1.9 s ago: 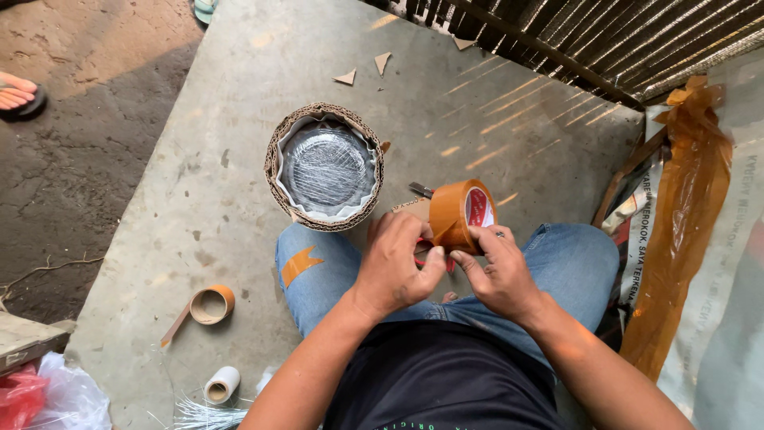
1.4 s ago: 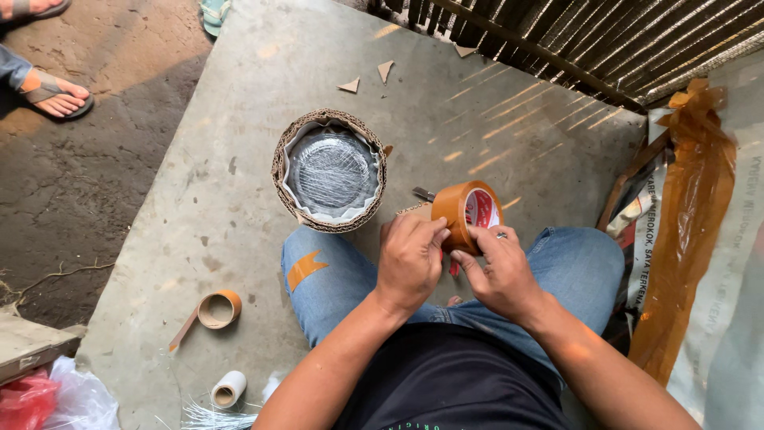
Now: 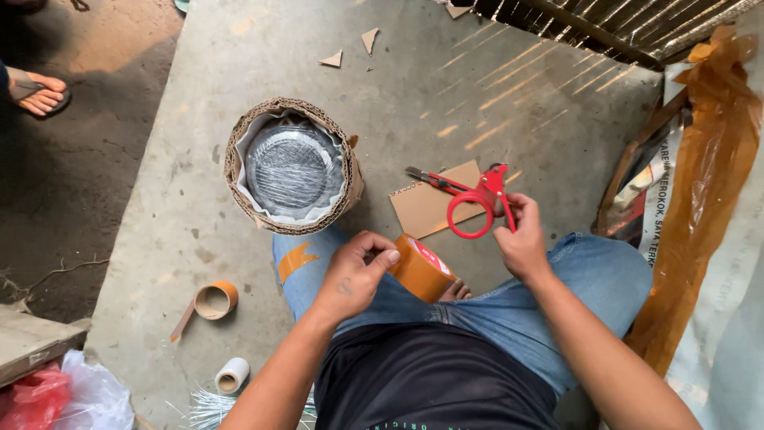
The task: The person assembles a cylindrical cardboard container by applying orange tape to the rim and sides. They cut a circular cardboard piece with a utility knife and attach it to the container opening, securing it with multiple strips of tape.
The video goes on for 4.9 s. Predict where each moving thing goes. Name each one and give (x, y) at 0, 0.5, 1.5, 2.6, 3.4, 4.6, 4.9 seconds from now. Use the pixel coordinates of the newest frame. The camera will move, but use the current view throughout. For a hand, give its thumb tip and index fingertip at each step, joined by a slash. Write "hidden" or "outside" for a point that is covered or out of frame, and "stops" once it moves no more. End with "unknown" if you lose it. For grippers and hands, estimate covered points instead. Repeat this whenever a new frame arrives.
orange packing tape roll: (421, 269) (424, 285) (467, 282) (464, 280) hidden hidden hidden
red tape dispenser: (483, 203) (441, 277) (475, 336) (466, 326) (469, 283) (504, 251) (501, 252)
left hand: (395, 252)/(393, 253) (382, 254)/(385, 260) (404, 372)/(407, 370) (388, 336)/(391, 339) (433, 210)/(431, 208) (235, 291)/(226, 298) (242, 280)/(233, 283)
right hand: (498, 224)/(507, 192) (445, 308)/(456, 253) (477, 336)/(476, 326) (459, 331)/(468, 307) (478, 301)/(493, 238) (505, 247)/(514, 211) (501, 250)/(512, 213)

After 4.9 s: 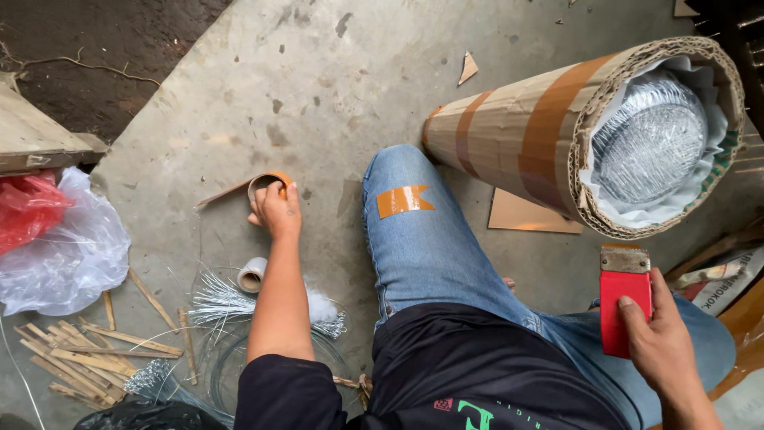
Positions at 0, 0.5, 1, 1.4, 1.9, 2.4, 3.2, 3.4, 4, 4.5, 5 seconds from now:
orange packing tape roll: hidden hidden (666, 313) (710, 343) hidden hidden hidden hidden hidden hidden hidden
red tape dispenser: (625, 301) (627, 301) (627, 338) (667, 368) (614, 369) (646, 308) (623, 280) (623, 276) (635, 301) (633, 293) (630, 294)
cardboard cylinder container: (615, 137) (615, 137) (615, 137) (615, 137) (615, 137) (615, 137) (546, 124) (537, 118) (601, 169) (638, 168) (636, 154)
nearly empty tape roll: (270, 189) (277, 183) (284, 194) stops
left hand: (295, 185)/(283, 183) (309, 193)/(266, 173) (449, 233)/(445, 192) (653, 397)/(715, 383) (626, 305)/(610, 302) outside (572, 15)/(565, 24) (553, 41)/(536, 41) (649, 57)/(653, 47) (618, 152)/outside (579, 269)/(692, 200)
right hand: (625, 299)/(648, 267) (625, 310)/(656, 278) (608, 379)/(678, 372) (629, 392)/(710, 411) (616, 415)/(653, 332) (652, 347)/(669, 258) (625, 309)/(648, 231) (625, 307)/(645, 229) (636, 327)/(656, 247) stops

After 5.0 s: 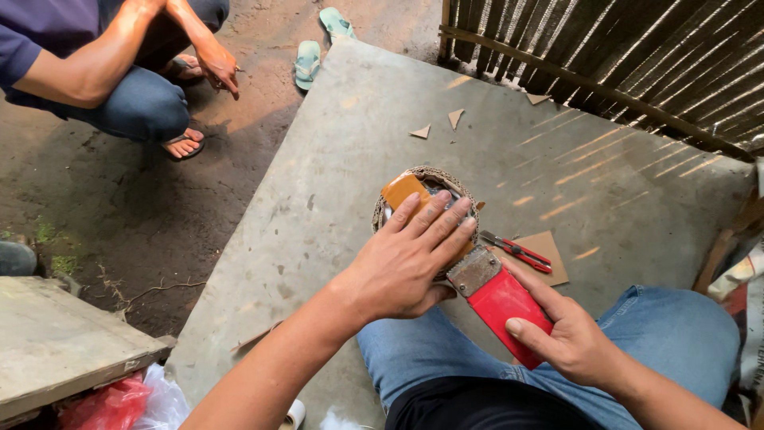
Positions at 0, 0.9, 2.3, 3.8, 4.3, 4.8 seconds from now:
orange packing tape roll: hidden hidden hidden (516, 162) (597, 246) (637, 288)
red tape dispenser: (501, 302) (563, 339) (581, 298) (495, 150) (633, 176) (635, 271)
cardboard cylinder container: (424, 215) (440, 217) (427, 216) (415, 200) (413, 197) (447, 189)
left hand: (444, 297)/(470, 226) (455, 285)/(497, 222) (473, 248)/(460, 196) (399, 213)/(369, 164) (433, 202)/(393, 141) (441, 225)/(417, 144)
right hand: (510, 324)/(501, 262) (531, 334)/(519, 288) (550, 310)/(543, 274) (442, 166)/(463, 187) (607, 194)/(596, 181) (591, 292)/(604, 261)

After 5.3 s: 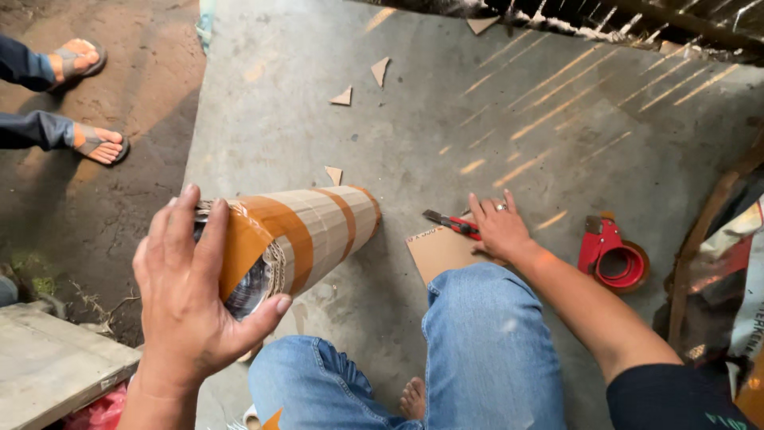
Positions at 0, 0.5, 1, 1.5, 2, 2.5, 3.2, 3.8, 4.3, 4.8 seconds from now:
cardboard cylinder container: (272, 245) (277, 244) (228, 264) (328, 213) (310, 191) (382, 203) stops
red utility knife: (456, 225) (496, 222) (551, 249) outside (391, 321) (379, 279) (376, 290) (369, 220) (353, 224) (335, 148)
rectangular cardboard sheet: (451, 252) (468, 244) (456, 238) (711, 192) (177, 349) (161, 360) (151, 359) (128, 334) (93, 348) (158, 270)
left hand: (285, 288)/(217, 197) (290, 291)/(227, 202) (209, 289)/(133, 204) (237, 234)/(236, 190) (211, 253)/(202, 214) (215, 279)/(210, 235) (222, 281)/(220, 258) (227, 292)/(217, 268) (234, 300)/(221, 276) (205, 305)/(185, 282)
right hand: (472, 250)/(472, 193) (508, 242)/(510, 214) (536, 258)/(535, 258) (752, 298)/outside (430, 257)/(424, 277) (417, 219)/(406, 234) (343, 252)/(361, 239) (332, 210)/(347, 200) (322, 217)/(333, 185) (320, 190)/(321, 138)

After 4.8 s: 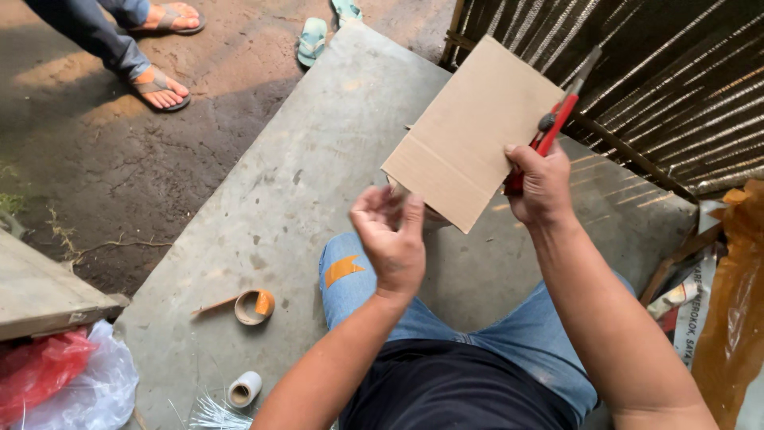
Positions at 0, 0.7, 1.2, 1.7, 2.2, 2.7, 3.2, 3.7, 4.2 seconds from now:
red utility knife: (561, 116) (552, 118) (548, 112) (505, 79) (569, 147) (498, 235) (500, 238) (503, 233) (506, 231)
rectangular cardboard sheet: (474, 134) (480, 130) (470, 127) (446, 132) (464, 123) (474, 122) (478, 117) (477, 116) (471, 119)
left hand: (418, 196)/(384, 184) (462, 163)/(424, 104) (449, 163)/(432, 122) (443, 183)/(446, 129) (483, 189)/(493, 148) (486, 208)/(496, 142) (490, 209)/(496, 140) (490, 210)/(494, 141) (486, 213)/(490, 145)
right hand: (509, 150)/(515, 122) (510, 145)/(516, 118) (506, 133)/(521, 109) (481, 113)/(481, 90) (559, 163)/(561, 142) (492, 253)/(511, 228) (492, 253)/(516, 230) (494, 246)/(519, 222) (497, 241)/(523, 216)

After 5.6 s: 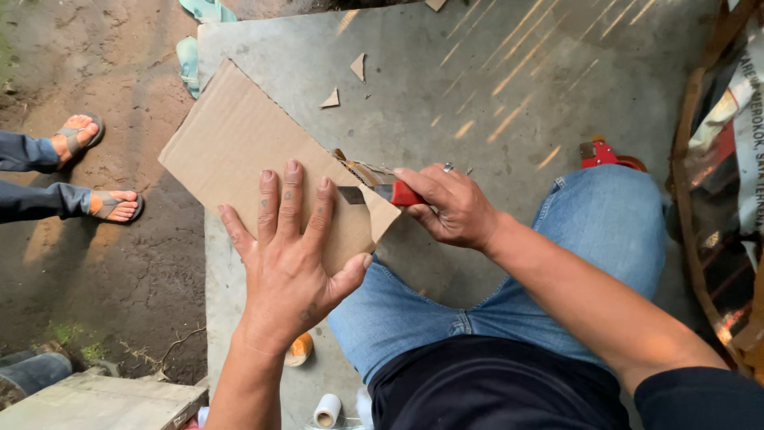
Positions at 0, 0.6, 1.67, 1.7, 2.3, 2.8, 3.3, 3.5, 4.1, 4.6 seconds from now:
red utility knife: (394, 192) (374, 159) (399, 120) (403, 124) (395, 188) (396, 238) (392, 234) (381, 229) (393, 214) (387, 201)
rectangular cardboard sheet: (277, 165) (262, 171) (298, 161) (298, 159) (303, 166) (309, 159) (313, 157) stops
left hand: (370, 261)/(331, 184) (371, 254)/(331, 177) (279, 239)/(276, 208) (271, 234)/(271, 200) (330, 232)/(247, 179) (334, 237)/(262, 170) (341, 243)/(264, 172) (342, 245)/(266, 171) (343, 248)/(268, 176) (347, 251)/(271, 177)
right hand: (412, 213)/(408, 177) (377, 186)/(376, 157) (368, 162)/(371, 162) (369, 168)/(374, 170) (367, 214)/(372, 204) (409, 259)/(405, 221) (402, 252)/(401, 214) (396, 249)/(396, 210) (401, 226)/(396, 188) (392, 208)/(390, 175)

